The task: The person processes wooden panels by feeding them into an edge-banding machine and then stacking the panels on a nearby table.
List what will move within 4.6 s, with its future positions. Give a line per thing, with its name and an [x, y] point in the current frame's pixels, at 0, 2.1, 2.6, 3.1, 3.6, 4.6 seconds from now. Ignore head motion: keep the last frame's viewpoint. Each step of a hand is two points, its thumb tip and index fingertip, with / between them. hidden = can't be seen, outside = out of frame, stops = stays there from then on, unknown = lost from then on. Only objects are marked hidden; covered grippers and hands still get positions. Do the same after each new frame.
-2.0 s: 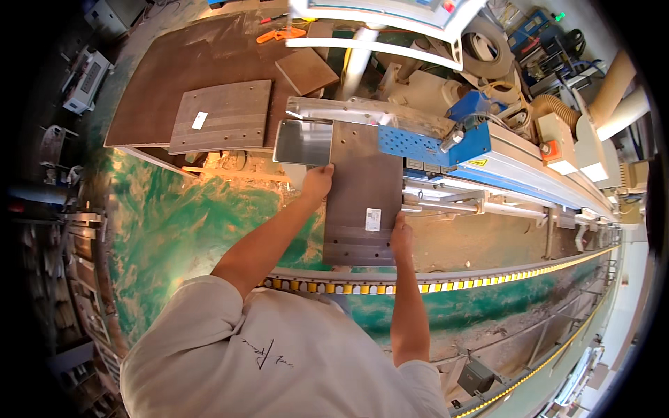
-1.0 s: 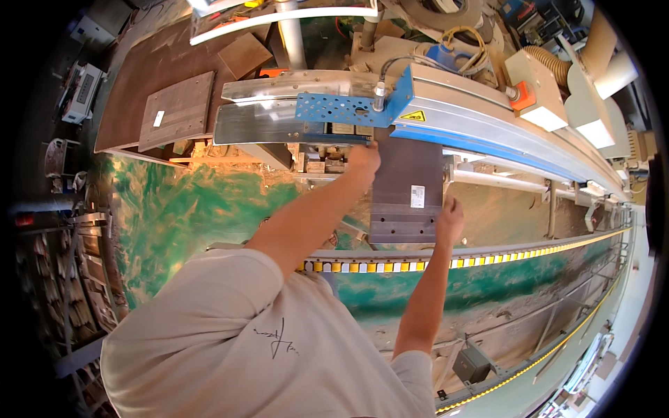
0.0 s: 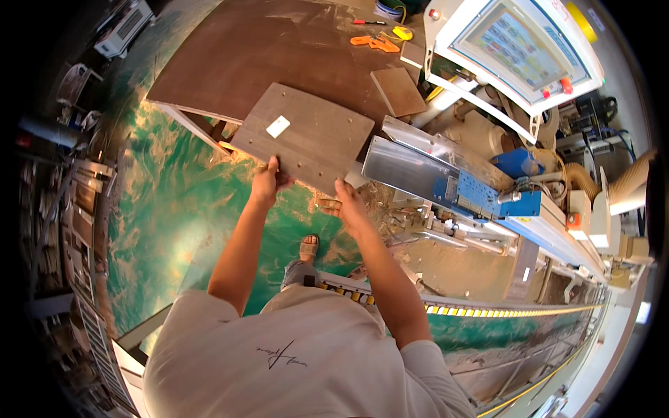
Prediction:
short wide brown drilled panel: [303, 137] [485, 237] hidden hidden hidden [562, 278]
short wide brown drilled panel: hidden outside [152, 385] [137, 388] outside [437, 206]
left hand: [276, 159]/[284, 164] [466, 214]/[465, 218] outside/[256, 414] [180, 409]/[184, 407] outside [365, 174]/[360, 181]
right hand: [340, 183]/[336, 183] [257, 409]/[260, 406] [159, 372]/[162, 367] [124, 373]/[128, 370] outside [457, 230]/[446, 231]

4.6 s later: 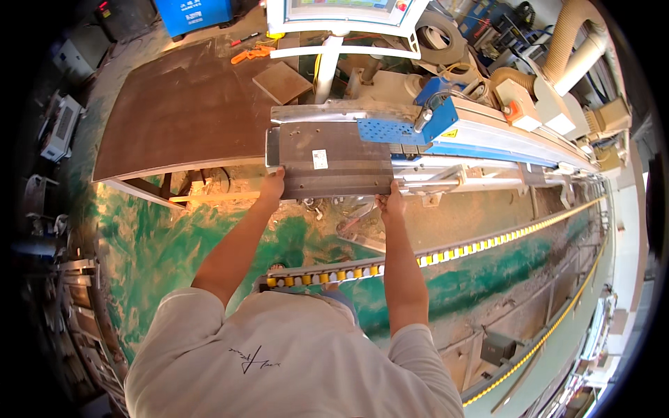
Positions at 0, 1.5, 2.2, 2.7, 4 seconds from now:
short wide brown drilled panel: [334, 159] [439, 198] hidden hidden hidden
long brown drilled panel: hidden outside outside [355, 364] [372, 213]
left hand: [279, 166]/[281, 176] [401, 170]/[400, 170] [347, 387]/[352, 377] [363, 327]/[366, 317] [327, 160]/[327, 164]
right hand: [394, 181]/[384, 187] outside outside [352, 401]/[345, 401] [387, 205]/[386, 217]

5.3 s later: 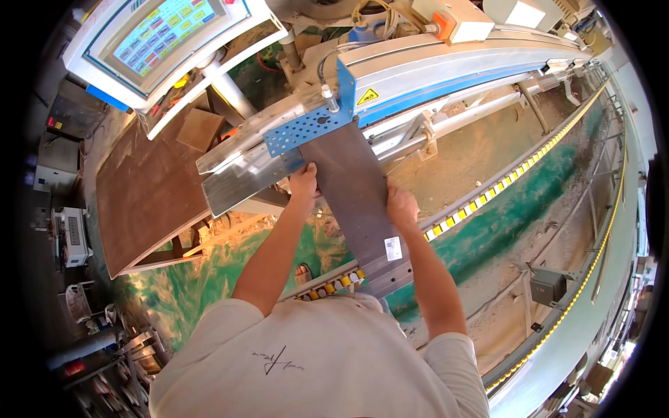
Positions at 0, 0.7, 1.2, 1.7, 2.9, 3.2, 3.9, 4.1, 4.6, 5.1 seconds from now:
long brown drilled panel: [359, 204] [418, 166] [559, 109] [559, 109] [559, 109] [559, 109] [559, 109] [559, 109] [559, 109] hidden
narrow brown grooved panel: hidden hidden outside outside [292, 214] [306, 202] [395, 176] [406, 167] [512, 165] [512, 165]
long narrow brown panel: hidden hidden [560, 359] [560, 359] [560, 359] [560, 359] [560, 359] [560, 359] [560, 359] outside
left hand: [313, 162]/[319, 164] [364, 124]/[368, 128] [355, 341]/[357, 333] [370, 343]/[367, 338] [266, 189]/[278, 192] [280, 180]/[290, 185] [351, 141]/[353, 146] [361, 126]/[367, 135] [385, 330]/[386, 320] [349, 311]/[344, 307]
right hand: [390, 179]/[394, 197] [475, 272]/[479, 269] outside outside [313, 178]/[328, 187] [331, 171]/[339, 185] [403, 136]/[405, 151] [452, 150]/[449, 152] outside outside

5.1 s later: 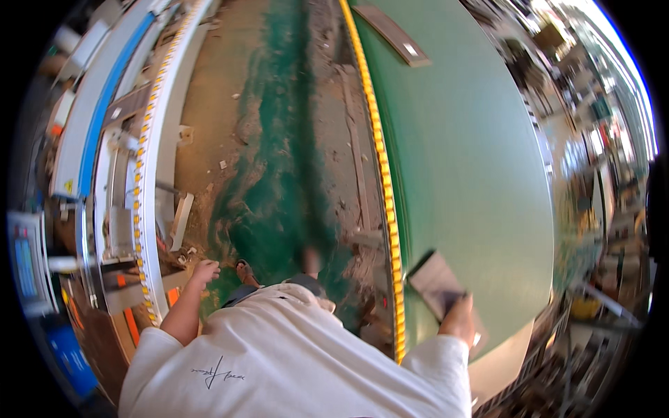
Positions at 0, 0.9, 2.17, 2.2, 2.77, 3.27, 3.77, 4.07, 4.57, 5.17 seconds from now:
long narrow brown panel: [446, 298] [170, 230] [143, 196] [144, 195] [144, 78] stops
narrow brown grooved panel: [393, 34] [393, 34] [393, 34] [393, 34] [393, 34] [487, 301] [470, 310] [306, 223] [116, 273] [100, 241]
left hand: [218, 261]/[218, 264] [133, 251]/[140, 247] [107, 212]/[113, 211] [107, 211]/[114, 209] [132, 184]/[141, 186] [197, 266]/[200, 269] [261, 252]/[263, 254] [271, 203]/[280, 202] [120, 267]/[128, 263] [109, 251]/[117, 248]
right hand: [470, 283]/[465, 296] [166, 262]/[142, 240] [123, 176]/[140, 177] [123, 174]/[140, 175] [237, 152]/[246, 150] [470, 303]/[461, 307] [482, 291]/[488, 298] [329, 245]/[338, 191] [124, 232]/[141, 226] [112, 215]/[128, 214]

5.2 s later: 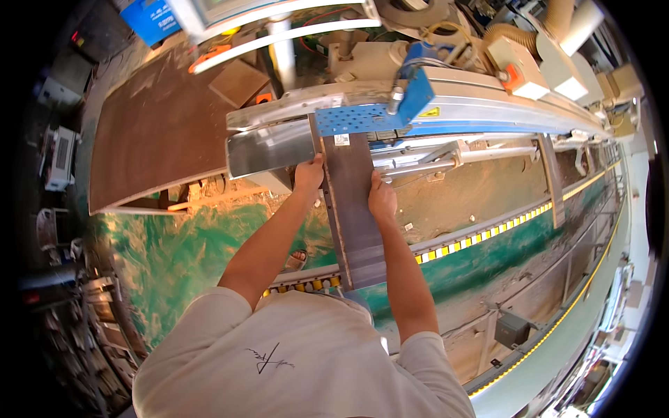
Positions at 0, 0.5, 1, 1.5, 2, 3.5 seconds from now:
narrow brown grooved panel: [352, 201] [420, 201] [485, 240] [485, 240] hidden hidden
long wide brown drilled panel: [536, 357] [536, 357] [536, 357] outside outside [165, 172]
left hand: [320, 154]/[325, 163] [367, 148]/[369, 156] [418, 175]/[417, 186] [333, 349]/[332, 344] outside [162, 210]/[165, 205]
right hand: [376, 172]/[376, 188] [422, 166]/[417, 183] [461, 324]/[460, 322] outside outside [252, 397]/[255, 394]

